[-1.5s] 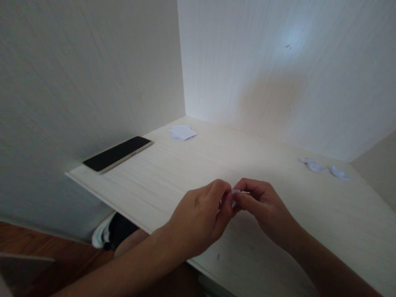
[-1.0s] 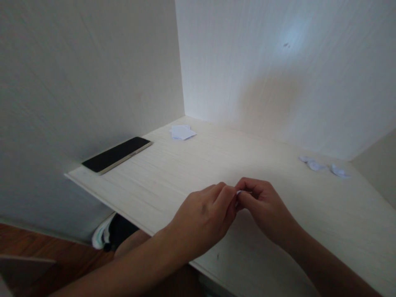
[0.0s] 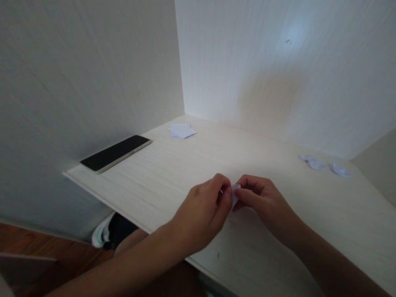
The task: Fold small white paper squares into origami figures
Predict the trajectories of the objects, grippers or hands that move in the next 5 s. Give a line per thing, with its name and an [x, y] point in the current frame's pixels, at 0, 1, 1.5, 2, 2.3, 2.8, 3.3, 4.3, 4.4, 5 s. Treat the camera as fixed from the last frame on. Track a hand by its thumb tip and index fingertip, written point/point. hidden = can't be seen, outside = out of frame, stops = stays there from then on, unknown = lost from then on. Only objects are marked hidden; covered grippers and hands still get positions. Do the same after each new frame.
small folded white paper: [235, 195] [231, 197] [228, 195] [232, 189] [233, 190] [231, 188] [231, 189] [229, 189] [231, 190] [232, 191]
left hand: [232, 192]/[230, 197] [236, 185]/[231, 191] [231, 184]/[228, 193] [226, 184]/[229, 184] [231, 192]/[233, 183] [232, 201]/[232, 175] [230, 202]/[228, 174] [232, 207]/[230, 173] [233, 209]/[231, 173] [235, 212]/[235, 175]
right hand: [232, 191]/[234, 198] [234, 192]/[237, 199] [232, 201]/[240, 191] [238, 198]/[240, 186] [236, 199]/[242, 188] [234, 195]/[238, 185] [229, 205]/[232, 181] [229, 204]/[232, 191] [230, 206]/[233, 191] [230, 210]/[239, 190]

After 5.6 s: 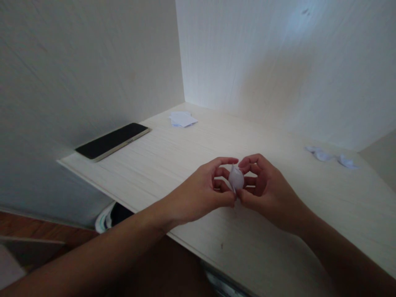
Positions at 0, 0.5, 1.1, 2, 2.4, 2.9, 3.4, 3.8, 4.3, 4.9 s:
small folded white paper: [236, 179] [236, 179] [236, 179] [236, 173] [238, 169] [235, 169] [235, 173] [238, 166] [242, 173] [241, 172]
left hand: [240, 201]/[241, 165] [240, 203]/[242, 163] [239, 203]/[242, 162] [244, 190]/[236, 151] [244, 184]/[233, 146] [243, 183]/[233, 151] [240, 189]/[236, 158] [238, 181]/[236, 159] [235, 186]/[237, 164] [226, 170]/[226, 156]
right hand: [233, 196]/[242, 172] [240, 191]/[238, 178] [235, 198]/[251, 184] [241, 181]/[254, 180] [243, 173]/[259, 176] [239, 180]/[259, 181] [243, 180]/[239, 161] [255, 159]/[247, 160] [259, 161]/[256, 173] [260, 172]/[253, 164]

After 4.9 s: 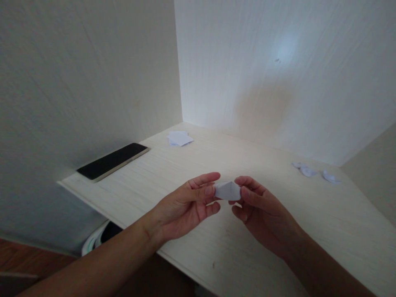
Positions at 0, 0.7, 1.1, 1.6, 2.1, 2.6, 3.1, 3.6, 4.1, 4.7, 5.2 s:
small folded white paper: [228, 191] [225, 201] [226, 210] [225, 218] [229, 224] [235, 221] [222, 187] [222, 187] [226, 194] [226, 193] [224, 188]
left hand: [215, 190]/[216, 177] [214, 198]/[218, 188] [223, 204]/[223, 200] [222, 212]/[222, 205] [229, 218]/[226, 207] [231, 215]/[226, 208] [224, 188]/[218, 184] [222, 188]/[217, 183] [226, 195]/[224, 193] [225, 194]/[220, 185] [221, 189]/[214, 179]
right hand: [242, 191]/[239, 183] [239, 201]/[234, 189] [232, 212]/[229, 209] [223, 221]/[227, 218] [222, 223]/[233, 207] [223, 209]/[234, 205] [229, 187]/[227, 194] [230, 187]/[226, 192] [229, 190]/[225, 194] [230, 188]/[228, 194] [231, 186]/[228, 195]

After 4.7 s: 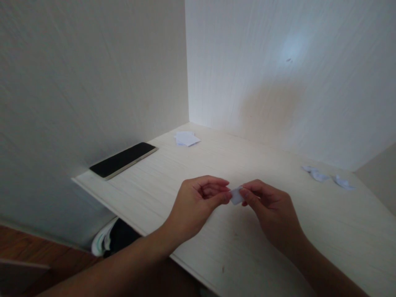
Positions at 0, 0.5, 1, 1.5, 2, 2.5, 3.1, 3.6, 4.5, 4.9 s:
left hand: [235, 196]/[230, 187] [231, 191]/[224, 181] [235, 192]/[226, 182] [235, 193]/[227, 184] [236, 195]/[227, 185] [235, 193]/[225, 184] [237, 200]/[231, 191] [239, 204]/[233, 192] [234, 192]/[229, 186] [236, 194]/[230, 186]
right hand: [241, 191]/[238, 196] [241, 188]/[237, 198] [238, 190]/[237, 200] [236, 191]/[235, 203] [233, 199]/[235, 211] [233, 203]/[234, 213] [241, 193]/[240, 196] [242, 193]/[241, 199] [237, 197]/[238, 208] [234, 205]/[232, 212]

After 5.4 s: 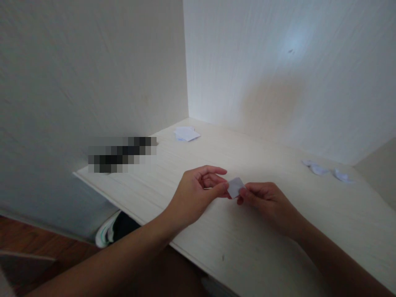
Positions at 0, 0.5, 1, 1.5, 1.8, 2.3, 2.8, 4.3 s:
left hand: [232, 185]/[227, 174] [233, 188]/[228, 178] [236, 186]/[229, 174] [235, 190]/[230, 178] [237, 195]/[233, 186] [236, 200]/[232, 189] [238, 193]/[235, 204] [247, 203]/[224, 215]
right hand: [239, 190]/[239, 205] [240, 190]/[239, 200] [240, 183]/[242, 193] [235, 189]/[236, 198] [234, 191]/[234, 195] [236, 189]/[236, 193] [239, 185]/[240, 193] [241, 185]/[243, 194]

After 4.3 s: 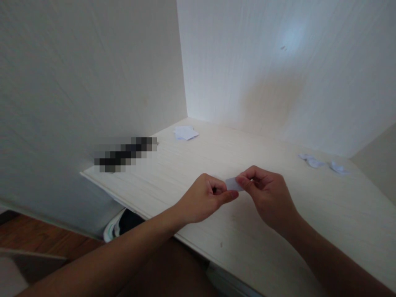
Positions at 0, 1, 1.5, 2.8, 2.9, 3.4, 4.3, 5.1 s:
small folded white paper: [233, 185] [141, 239] outside [90, 260] [92, 264] hidden hidden hidden
left hand: [242, 195]/[221, 206] [120, 246]/[126, 260] outside [64, 266]/[68, 257] [74, 264]/[83, 250] unknown
right hand: [236, 178]/[239, 186] [177, 245]/[141, 255] unknown

